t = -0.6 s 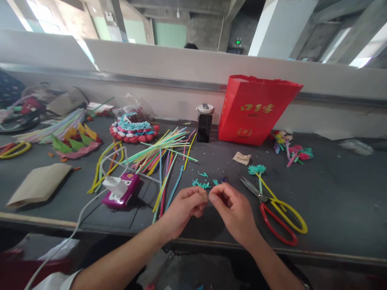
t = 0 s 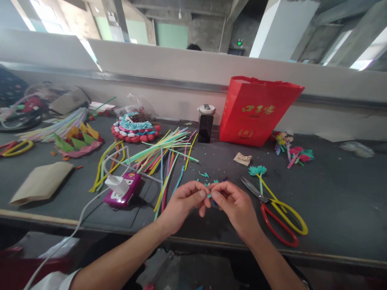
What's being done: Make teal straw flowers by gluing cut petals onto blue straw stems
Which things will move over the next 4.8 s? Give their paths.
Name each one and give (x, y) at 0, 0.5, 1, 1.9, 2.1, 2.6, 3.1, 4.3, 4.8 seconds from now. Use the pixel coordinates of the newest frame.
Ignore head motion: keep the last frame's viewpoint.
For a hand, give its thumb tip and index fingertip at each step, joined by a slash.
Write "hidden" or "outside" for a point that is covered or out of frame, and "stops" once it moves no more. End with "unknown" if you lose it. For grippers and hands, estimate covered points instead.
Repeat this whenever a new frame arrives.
teal straw flower head: (209, 196) (208, 196) (203, 196) (186, 173) (195, 180) (194, 179) (197, 182) (203, 197) (206, 190)
left hand: (207, 192)/(208, 195) (210, 199)/(209, 192) (209, 199)/(208, 202) (191, 174)/(190, 179) (198, 181)/(198, 183) (199, 180)/(196, 186) (201, 183)/(198, 187) (205, 193)/(203, 201) (208, 194)/(204, 203)
right hand: (213, 193)/(213, 196) (210, 194)/(215, 195) (209, 196)/(208, 197) (202, 180)/(201, 182) (203, 187)/(203, 192) (202, 196)/(201, 186) (205, 190)/(205, 190) (205, 195)/(205, 198) (212, 189)/(210, 184)

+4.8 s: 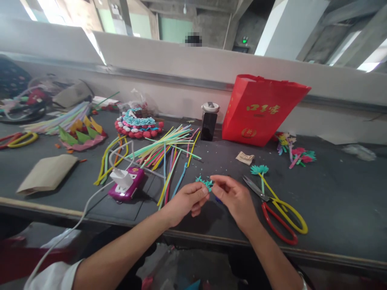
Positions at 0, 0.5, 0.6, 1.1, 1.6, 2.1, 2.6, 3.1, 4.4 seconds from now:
teal straw flower head: (209, 186) (203, 183) (198, 177) (197, 172) (199, 172) (201, 176) (210, 181) (211, 184) (211, 189)
blue hot glue gun: hidden (230, 200) (230, 200) (238, 202) (248, 209) stops
left hand: (211, 190)/(207, 199) (205, 184)/(202, 194) (199, 178)/(199, 186) (198, 173)/(199, 178) (200, 174)/(202, 177) (203, 177)/(203, 181) (211, 183)/(210, 187) (213, 184)/(209, 194) (213, 190)/(208, 199)
right hand: (215, 185)/(213, 181) (225, 174)/(221, 176) (223, 181)/(224, 181) (240, 208)/(245, 209) (222, 182)/(225, 182) (217, 179)/(216, 184) (213, 186)/(217, 190) (227, 181)/(225, 188) (213, 193)/(211, 187)

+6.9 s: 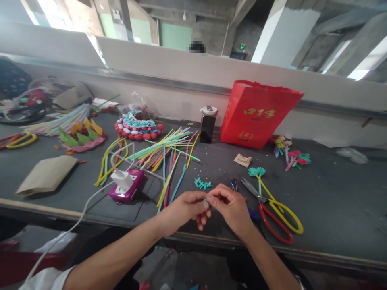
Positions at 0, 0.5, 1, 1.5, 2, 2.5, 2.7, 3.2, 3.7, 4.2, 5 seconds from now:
teal straw flower head: (206, 201) (205, 195) (191, 176) (203, 182) (208, 187) (194, 172) (196, 175) (201, 180) (209, 190) (202, 181) (210, 185)
left hand: (214, 204)/(213, 210) (208, 195)/(207, 204) (193, 178)/(192, 186) (207, 184)/(205, 191) (211, 187)/(207, 198) (196, 175)/(195, 182) (197, 177)/(196, 185) (203, 182)/(201, 190) (211, 192)/(205, 200) (207, 186)/(200, 192) (212, 187)/(207, 195)
right hand: (207, 197)/(207, 203) (210, 189)/(209, 197) (212, 185)/(205, 183) (211, 188)/(210, 190) (211, 189)/(209, 193) (213, 186)/(211, 186) (210, 187)/(207, 189) (212, 188)/(209, 189) (212, 197)/(210, 190) (222, 184)/(219, 182) (216, 185)/(216, 190)

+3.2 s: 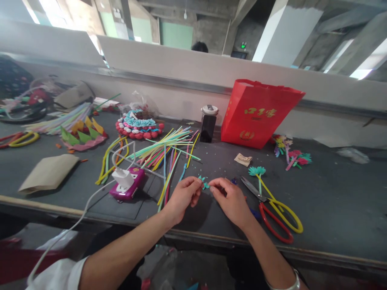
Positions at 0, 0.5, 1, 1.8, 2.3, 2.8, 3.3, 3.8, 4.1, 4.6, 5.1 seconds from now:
teal straw flower head: (201, 179) (209, 188) (202, 180) (210, 184) (210, 186) (209, 187) (203, 181) (210, 199) (199, 173) (191, 168) (192, 167)
left hand: (203, 180)/(201, 188) (211, 191)/(205, 198) (207, 185)/(200, 190) (212, 186)/(207, 193) (211, 187)/(207, 196) (212, 189)/(207, 197) (207, 184)/(201, 191) (211, 195)/(215, 204) (199, 175)/(199, 183) (194, 171)/(195, 176) (196, 168)/(195, 174)
right hand: (212, 187)/(209, 188) (212, 196)/(210, 189) (222, 183)/(219, 181) (216, 184)/(216, 188) (217, 187)/(216, 192) (214, 188)/(214, 193) (225, 178)/(223, 181) (210, 194)/(212, 197) (211, 179)/(208, 180) (201, 184)/(200, 188) (197, 183)/(196, 187)

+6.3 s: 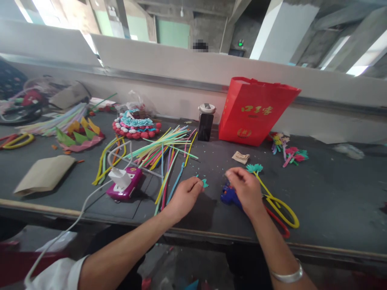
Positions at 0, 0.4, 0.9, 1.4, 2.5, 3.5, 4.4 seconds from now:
teal straw flower head: (204, 183) (208, 194) (197, 175) (190, 169) (202, 182) (203, 183) (204, 180)
left hand: (205, 182)/(201, 193) (210, 190)/(208, 199) (198, 178)/(194, 186) (192, 172)/(191, 178) (203, 182)/(198, 192) (206, 183)/(199, 192) (203, 180)/(201, 192)
right hand: (227, 172)/(226, 177) (207, 188)/(207, 191) (209, 175)/(205, 178) (201, 177)/(197, 179) (206, 186)/(207, 191) (206, 189)/(205, 191) (210, 187)/(207, 183)

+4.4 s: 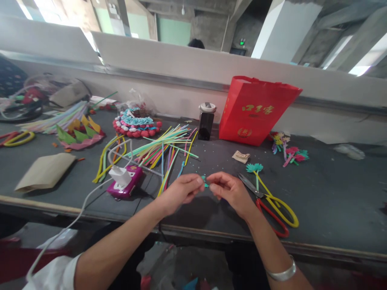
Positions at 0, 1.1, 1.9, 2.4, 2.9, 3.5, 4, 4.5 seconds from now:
teal straw flower head: (204, 179) (198, 176) (198, 177) (204, 185) (192, 177) (199, 182) (195, 178) (201, 187)
left hand: (203, 179)/(201, 190) (200, 178)/(194, 189) (203, 178)/(199, 190) (208, 186)/(203, 198) (191, 179)/(186, 188) (202, 184)/(197, 193) (200, 178)/(196, 189) (208, 189)/(198, 198)
right hand: (210, 186)/(207, 182) (204, 185)/(202, 189) (223, 178)/(221, 181) (211, 186)/(210, 191) (203, 186)/(202, 189) (204, 190)/(201, 190) (209, 188)/(210, 186) (201, 194)/(206, 198)

